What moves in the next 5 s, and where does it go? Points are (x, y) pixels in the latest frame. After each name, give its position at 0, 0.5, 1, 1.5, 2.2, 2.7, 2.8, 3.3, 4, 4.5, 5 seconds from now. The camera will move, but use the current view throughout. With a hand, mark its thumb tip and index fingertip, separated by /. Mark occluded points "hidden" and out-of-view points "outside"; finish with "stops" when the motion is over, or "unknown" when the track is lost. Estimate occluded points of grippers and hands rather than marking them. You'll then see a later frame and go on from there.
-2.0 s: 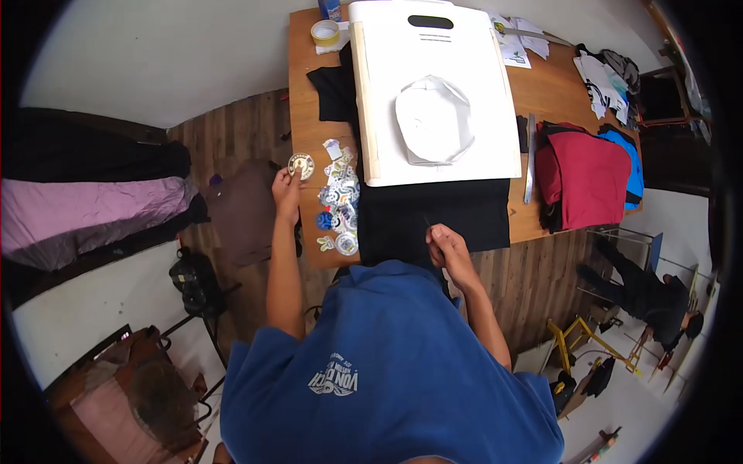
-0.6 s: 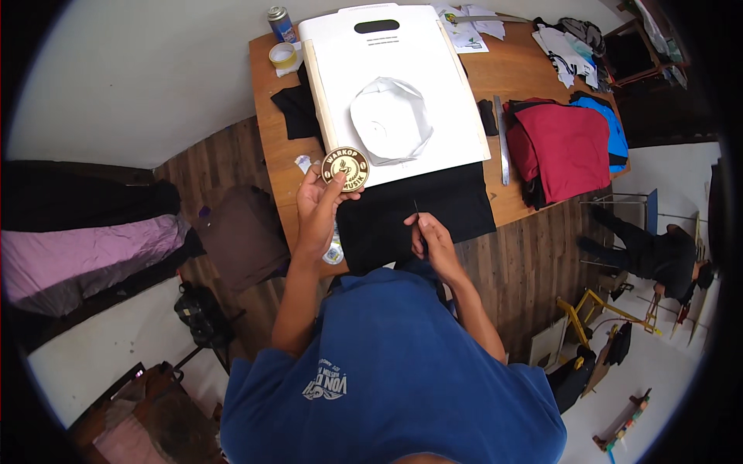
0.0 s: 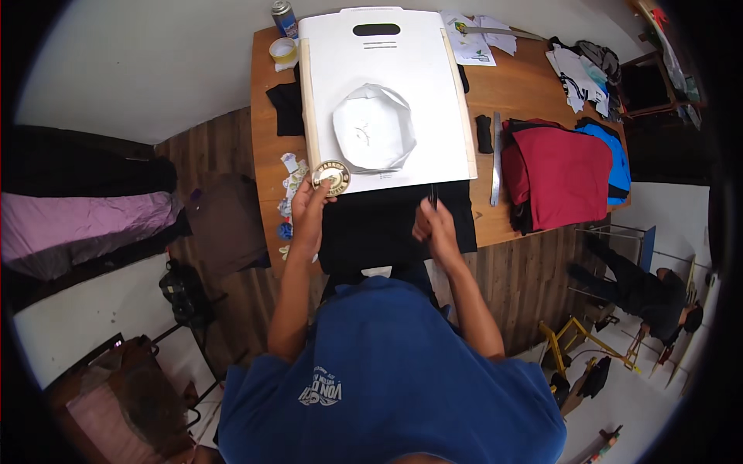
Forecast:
round brown and cream patch: (331, 179) (355, 167) (366, 170) (366, 188) (387, 183) (389, 179) (386, 176) (391, 175) (394, 184) (373, 205) (400, 188)
blue thread snips: (434, 200) (441, 153) (443, 139) (457, 188) (435, 182) (423, 188) (420, 180) (422, 183) (439, 179) (409, 190) (441, 179)
white paper tray: (374, 129) (374, 130) (377, 132) (388, 157) stops
left hand: (326, 180)/(330, 174) (348, 164)/(348, 156) (363, 172)/(357, 160) (357, 187)/(352, 177) (386, 174)/(384, 170) (393, 173)/(391, 169) (393, 170)/(391, 166) (390, 165)/(394, 168) (384, 178)/(388, 177) (345, 204)/(339, 201) (231, 222)/(225, 223)
right hand: (421, 198)/(419, 209) (424, 150)/(425, 155) (424, 136)/(427, 139) (439, 180)/(443, 184) (403, 185)/(424, 185) (430, 186)/(410, 190) (420, 183)/(403, 186) (427, 189)/(405, 191) (403, 182)/(425, 182) (381, 202)/(392, 193) (409, 187)/(420, 182)

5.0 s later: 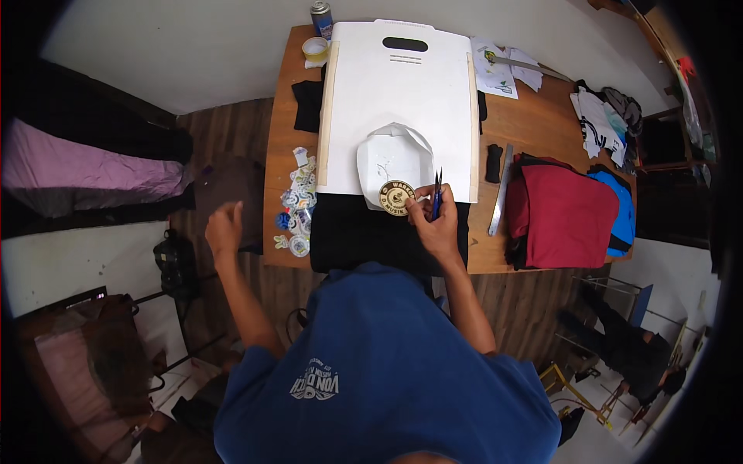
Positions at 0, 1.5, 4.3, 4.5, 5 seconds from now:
round brown and cream patch: (397, 197) (396, 175) (404, 177) stops
left hand: (232, 199)/(227, 199) (405, 169)/(408, 166) stops
right hand: (405, 197)/(417, 195) (435, 205)/(418, 206) (436, 194)/(419, 207) stops

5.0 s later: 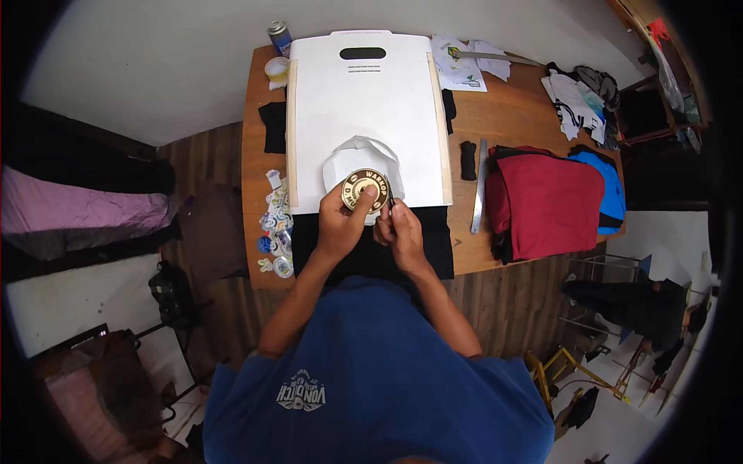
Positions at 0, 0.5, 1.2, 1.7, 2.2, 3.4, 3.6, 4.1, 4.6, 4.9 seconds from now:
round brown and cream patch: (366, 191) (366, 193) (364, 192) (365, 193) (363, 194) (363, 194) (362, 193) (345, 190) stops
blue thread snips: (390, 200) (391, 200) (389, 198) (390, 199) (391, 197) (394, 195) (398, 193) (391, 179) stops
left hand: (368, 186)/(372, 182) (369, 186)/(373, 182) (367, 187)/(371, 184) (368, 189)/(372, 184) (368, 189)/(370, 182) (368, 190)/(370, 184) (367, 189)/(369, 182) (349, 186)/(350, 178) (349, 185)/(351, 179) (355, 190)/(358, 183)
right hand: (398, 205)/(382, 218) (399, 206)/(384, 220) (399, 203)/(381, 217) (400, 203)/(383, 218) (402, 202)/(384, 218) (403, 201)/(386, 215) (401, 198)/(383, 206) (375, 178)/(375, 186) (377, 179)/(374, 180) (369, 183)/(366, 185)

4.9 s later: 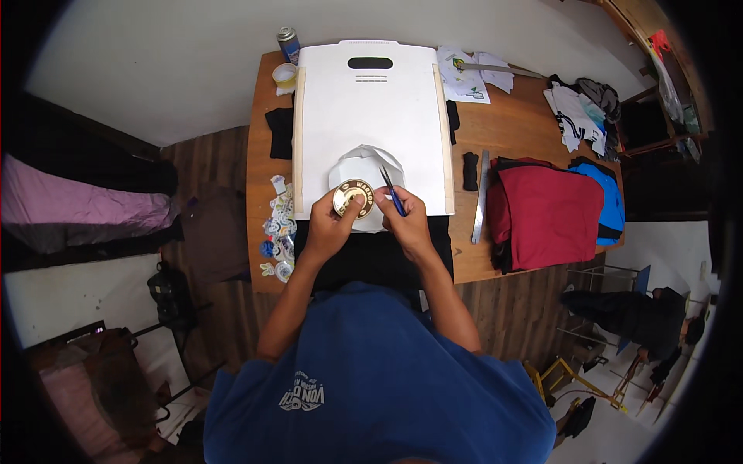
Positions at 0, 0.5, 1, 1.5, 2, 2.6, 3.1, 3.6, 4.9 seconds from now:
right hand: (374, 191)/(371, 193) (378, 194)/(376, 201) (384, 189)/(379, 195) (372, 206)/(372, 205) (395, 207)/(376, 214) (391, 210)/(374, 220) (392, 206)/(374, 217) stops

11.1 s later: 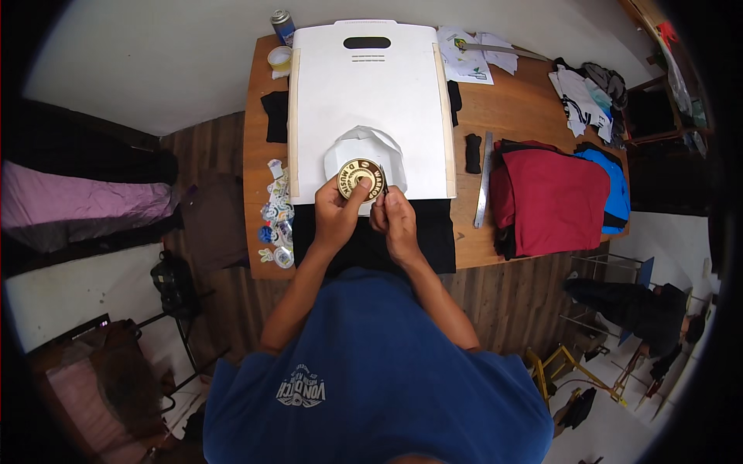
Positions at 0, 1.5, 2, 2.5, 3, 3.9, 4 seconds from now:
blue thread snips: (385, 187) (385, 187) (388, 186) (386, 185) (388, 183) (411, 172) (414, 171)
right hand: (389, 189)/(372, 201) (389, 190)/(375, 203) (392, 189)/(377, 202) (389, 188)/(374, 200) (392, 187)/(375, 199) (375, 176)/(395, 178) (380, 171)/(400, 174)

